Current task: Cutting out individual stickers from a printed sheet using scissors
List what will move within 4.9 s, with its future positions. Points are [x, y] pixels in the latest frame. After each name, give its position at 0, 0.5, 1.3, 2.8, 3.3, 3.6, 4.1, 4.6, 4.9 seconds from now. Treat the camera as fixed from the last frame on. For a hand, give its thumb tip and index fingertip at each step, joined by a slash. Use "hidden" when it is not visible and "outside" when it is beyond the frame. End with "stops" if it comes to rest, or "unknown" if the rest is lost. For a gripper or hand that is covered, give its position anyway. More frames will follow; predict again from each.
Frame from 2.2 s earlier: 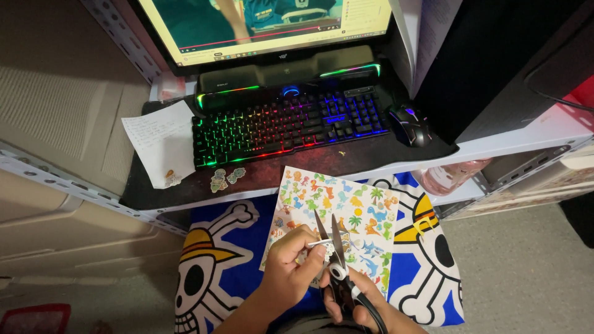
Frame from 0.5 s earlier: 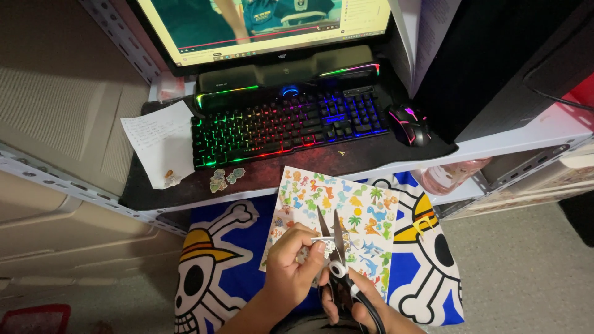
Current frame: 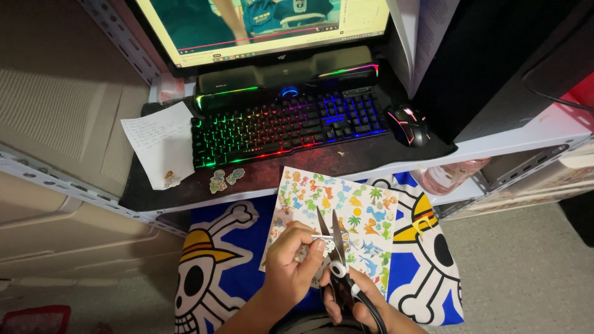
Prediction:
right hand: [365, 305]/[321, 280] [364, 308]/[322, 281] [365, 309]/[323, 283] [363, 303]/[324, 279] [351, 297]/[322, 278] [342, 295]/[322, 277] [356, 310]/[323, 289] stops

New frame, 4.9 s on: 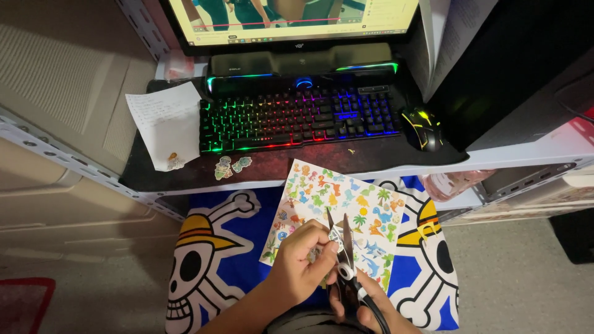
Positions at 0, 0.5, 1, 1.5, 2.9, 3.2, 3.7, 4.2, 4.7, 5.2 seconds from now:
right hand: [367, 311]/[328, 282] [369, 310]/[330, 284] [369, 311]/[329, 284] [370, 307]/[330, 283] [375, 310]/[332, 285] [375, 312]/[331, 285] [373, 314]/[330, 286] [375, 312]/[330, 286] [377, 311]/[331, 286] [380, 311]/[332, 286]

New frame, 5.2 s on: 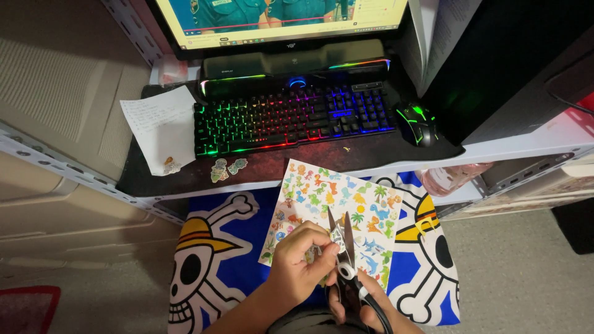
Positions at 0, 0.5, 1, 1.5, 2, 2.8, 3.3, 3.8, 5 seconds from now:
right hand: [374, 309]/[328, 286] [372, 305]/[328, 285] [367, 305]/[328, 279] [366, 304]/[327, 281] [368, 309]/[328, 286] [370, 308]/[327, 283] [367, 307]/[326, 283] [369, 311]/[325, 274] [368, 310]/[327, 280]

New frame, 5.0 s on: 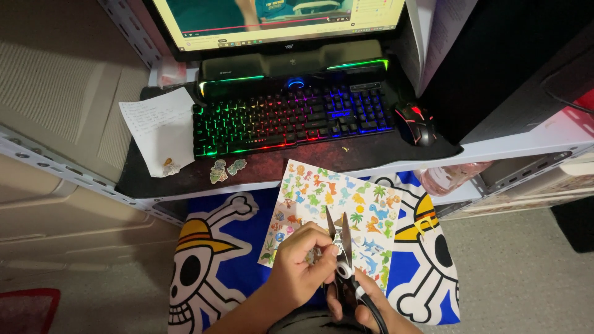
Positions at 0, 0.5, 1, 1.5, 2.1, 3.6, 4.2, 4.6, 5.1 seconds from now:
right hand: [368, 310]/[326, 281] [366, 308]/[325, 276] [365, 305]/[324, 279] [366, 309]/[323, 278] [367, 311]/[325, 285] [367, 311]/[322, 281] [367, 309]/[320, 279] [366, 306]/[323, 268] [367, 306]/[324, 285]

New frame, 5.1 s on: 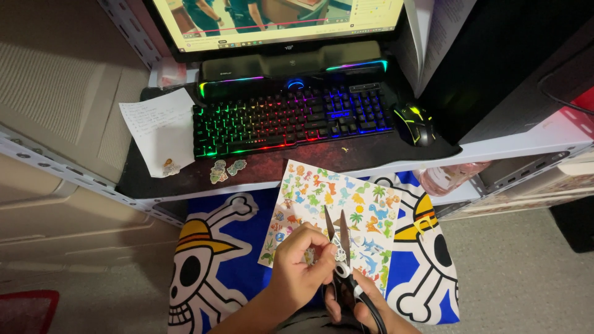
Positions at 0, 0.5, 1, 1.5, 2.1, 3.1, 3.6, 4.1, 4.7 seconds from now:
right hand: [367, 307]/[324, 286] [365, 307]/[325, 287] [367, 308]/[324, 282] [366, 308]/[325, 285] [365, 312]/[325, 282] [365, 310]/[322, 280] [364, 308]/[324, 280] [365, 307]/[323, 280] [361, 309]/[331, 265]

